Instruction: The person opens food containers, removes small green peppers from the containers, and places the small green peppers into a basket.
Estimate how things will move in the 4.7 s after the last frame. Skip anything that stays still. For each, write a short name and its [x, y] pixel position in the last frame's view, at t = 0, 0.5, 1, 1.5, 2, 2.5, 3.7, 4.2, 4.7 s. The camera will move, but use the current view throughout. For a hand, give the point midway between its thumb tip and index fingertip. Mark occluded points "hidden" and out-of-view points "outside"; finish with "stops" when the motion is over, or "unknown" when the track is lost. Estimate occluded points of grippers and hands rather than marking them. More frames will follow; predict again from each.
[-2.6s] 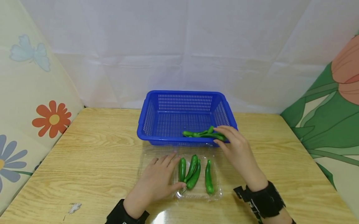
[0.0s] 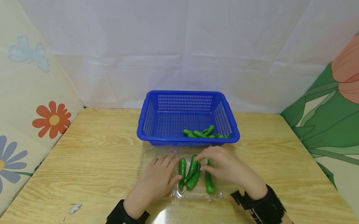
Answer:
right hand: [205, 166] [203, 177] [202, 181] stops

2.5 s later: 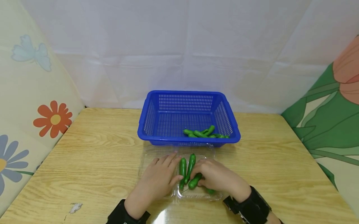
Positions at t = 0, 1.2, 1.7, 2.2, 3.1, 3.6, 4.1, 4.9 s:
plump green pepper with stem: [196, 180] [196, 179] [196, 178] [196, 179] [196, 178] [196, 178] [197, 176] [198, 171]
right hand: [202, 183] [202, 182] [202, 182] [202, 182] [202, 182] [203, 181] [205, 179] [204, 173]

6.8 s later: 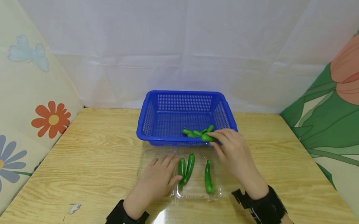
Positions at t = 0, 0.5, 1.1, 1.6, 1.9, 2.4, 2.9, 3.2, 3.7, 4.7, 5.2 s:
plump green pepper with stem: [210, 138] [214, 135] [218, 133] [220, 133] stops
right hand: [217, 139] [222, 136] [225, 134] [227, 133] [227, 133] [227, 133] [227, 133] [226, 134] [212, 142] [205, 163] [208, 172]

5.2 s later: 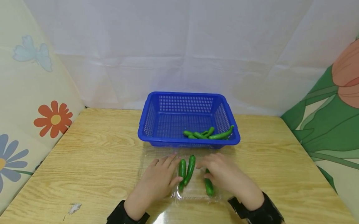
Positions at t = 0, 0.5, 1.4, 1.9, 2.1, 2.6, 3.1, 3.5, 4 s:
tapered green pepper: [209, 183] [209, 183] [208, 186] [208, 186] [208, 186] [206, 188] [204, 189] [202, 187] [200, 180]
right hand: [209, 174] [212, 179] [216, 184] [216, 184] [216, 183] [215, 187] [214, 190] [213, 187] [211, 182]

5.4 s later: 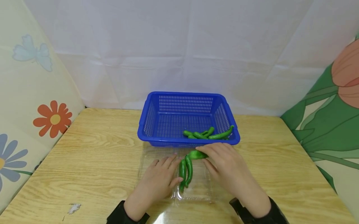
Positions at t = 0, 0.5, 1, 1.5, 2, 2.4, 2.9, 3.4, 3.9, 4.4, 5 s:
tapered green pepper: [199, 154] [204, 146] [209, 140] [211, 138] stops
right hand: [207, 155] [211, 145] [219, 142] [222, 139] [223, 138] [224, 137] [223, 138] [213, 143] [203, 156] [200, 166] [199, 172]

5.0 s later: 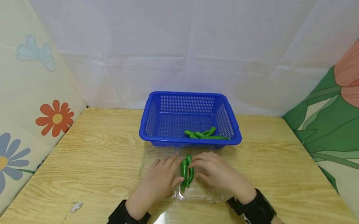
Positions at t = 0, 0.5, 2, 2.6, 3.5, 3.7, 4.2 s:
slender curved green pepper: [191, 171] [191, 172] [195, 174] [194, 167] [192, 166] [191, 165] [195, 154]
right hand: [200, 172] [200, 176] [202, 176] [199, 170] [194, 166] [195, 164] [201, 154]

